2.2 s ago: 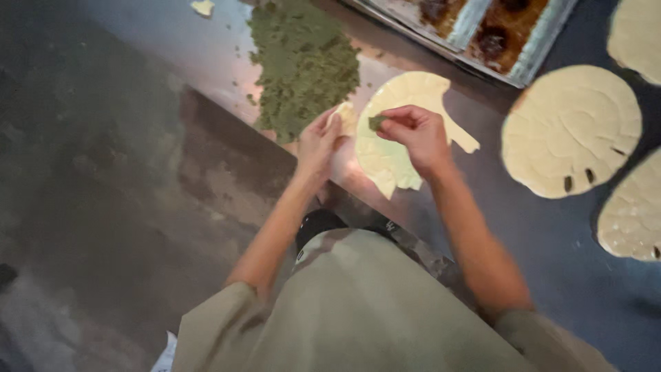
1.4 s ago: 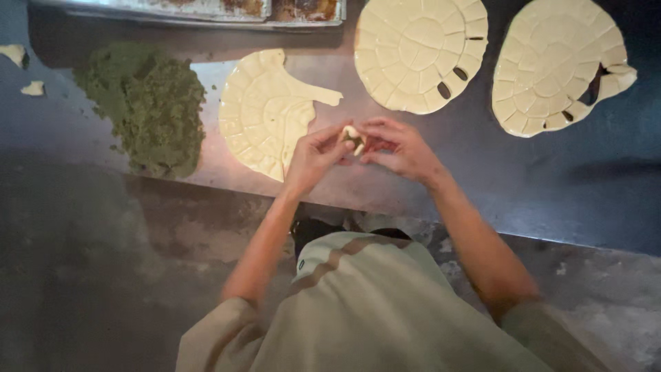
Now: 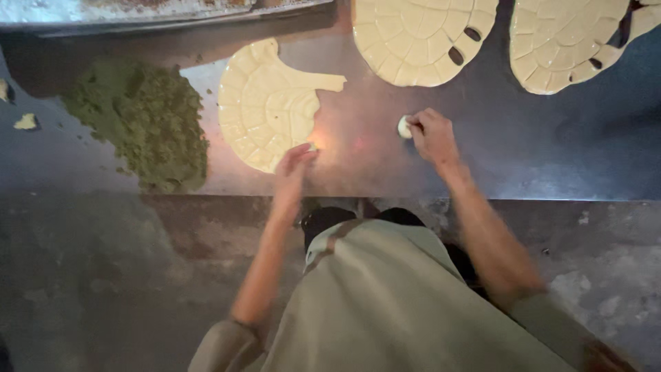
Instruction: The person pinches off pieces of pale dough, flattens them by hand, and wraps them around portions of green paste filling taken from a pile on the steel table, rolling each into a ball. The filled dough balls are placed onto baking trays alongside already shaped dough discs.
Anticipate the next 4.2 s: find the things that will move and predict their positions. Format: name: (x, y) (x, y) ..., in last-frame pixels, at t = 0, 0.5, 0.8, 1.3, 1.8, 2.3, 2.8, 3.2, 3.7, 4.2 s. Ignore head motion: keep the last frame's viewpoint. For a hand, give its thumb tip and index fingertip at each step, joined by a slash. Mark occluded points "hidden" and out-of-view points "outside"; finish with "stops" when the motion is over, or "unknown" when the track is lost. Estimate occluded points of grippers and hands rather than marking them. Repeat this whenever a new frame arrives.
small pale dough piece: (406, 126) (377, 143) (393, 135) (395, 139) (400, 140) (405, 137) (410, 135) (396, 122) (363, 117) outside
left hand: (307, 158)/(308, 146) (358, 162)/(351, 140) (387, 133)/(395, 115) (390, 134)/(401, 126) (400, 153)/(401, 124) (272, 190)/(255, 171) (267, 185)/(273, 174) (277, 187)/(282, 177) (292, 206)/(295, 193) (240, 203)/(242, 190)
right hand: (408, 126)/(407, 120) (386, 135)/(385, 130) (412, 140)/(408, 127) (411, 143)/(409, 133) (427, 114)/(447, 72) (389, 133)/(394, 127) (395, 136)/(400, 127) (393, 122)/(400, 115) (361, 123)/(358, 99) unknown

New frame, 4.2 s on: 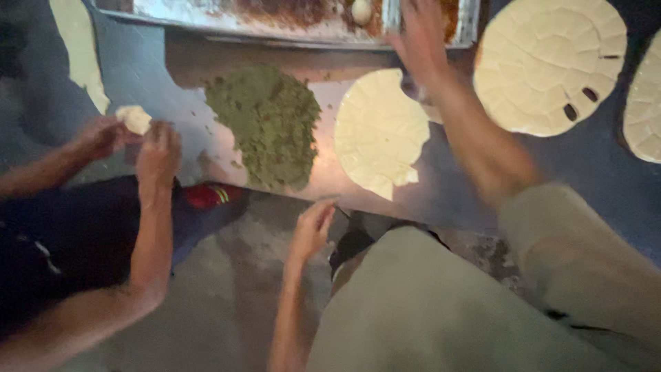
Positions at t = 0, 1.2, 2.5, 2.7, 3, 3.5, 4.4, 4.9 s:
small pale dough piece: hidden (384, 87) (388, 186) (358, 199) (300, 162) (244, 133) (254, 146) (297, 100)
left hand: (331, 213)/(335, 201) (381, 88)/(377, 81) (372, 171)/(386, 167) (346, 191)/(350, 181) (295, 160)/(293, 148) (231, 129)/(235, 124) (231, 123)/(255, 139) (296, 110)/(302, 95)

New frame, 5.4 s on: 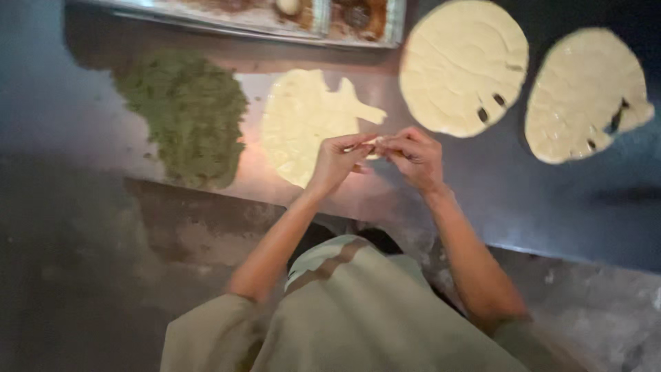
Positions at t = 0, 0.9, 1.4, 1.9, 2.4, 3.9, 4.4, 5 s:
small pale dough piece: (375, 148) (398, 169) (401, 165) (394, 160) (420, 161) (436, 160) (417, 168) hidden
left hand: (364, 145)/(370, 131) (383, 174)/(396, 158) (386, 171)/(398, 155) (388, 173)/(384, 140) (314, 171)/(319, 160) (431, 157)/(434, 143) (416, 169)/(421, 159) (373, 181)/(374, 154)
right hand: (383, 151)/(381, 135) (399, 172)/(398, 161) (404, 166)/(406, 160) (398, 164)/(397, 159) (424, 164)/(421, 156) (449, 166)/(451, 157) (430, 179)/(432, 168) (403, 165)/(408, 140)

